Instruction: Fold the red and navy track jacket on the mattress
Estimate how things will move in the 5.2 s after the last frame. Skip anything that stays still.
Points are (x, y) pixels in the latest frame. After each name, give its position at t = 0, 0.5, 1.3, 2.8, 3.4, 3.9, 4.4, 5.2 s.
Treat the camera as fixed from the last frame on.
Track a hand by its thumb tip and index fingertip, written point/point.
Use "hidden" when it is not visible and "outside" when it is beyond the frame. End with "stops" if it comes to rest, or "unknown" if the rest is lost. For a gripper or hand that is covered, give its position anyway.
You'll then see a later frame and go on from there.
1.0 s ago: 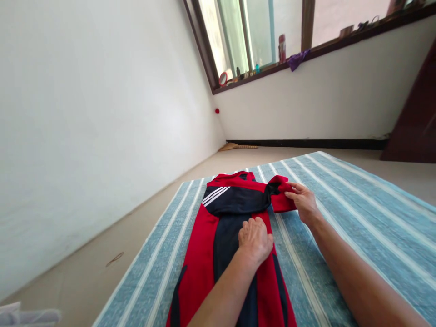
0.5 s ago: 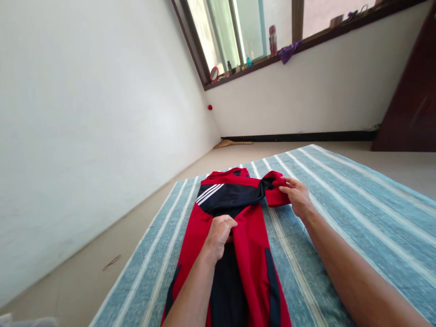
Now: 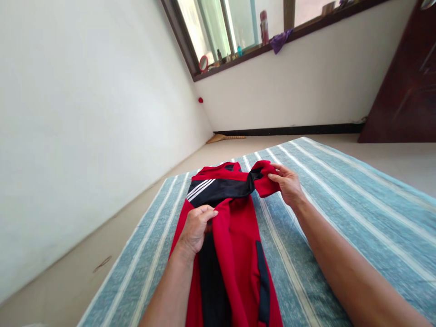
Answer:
red and navy track jacket: (226, 234) (229, 227) (225, 256) (216, 257) (217, 256) (222, 241) (220, 240) (222, 234)
left hand: (219, 214)/(215, 216) (220, 212)/(216, 215) (193, 261)/(196, 250) (182, 287)/(178, 266) (183, 294)/(179, 271) (193, 216)/(197, 206) (195, 215)/(198, 207) (201, 210)/(196, 205)
right hand: (267, 175)/(267, 166) (267, 173)/(268, 162) (282, 182)/(279, 176) (196, 219)/(195, 221) (198, 221)/(198, 221) (198, 217)/(200, 219) (198, 213)/(201, 210) (212, 205)/(212, 204)

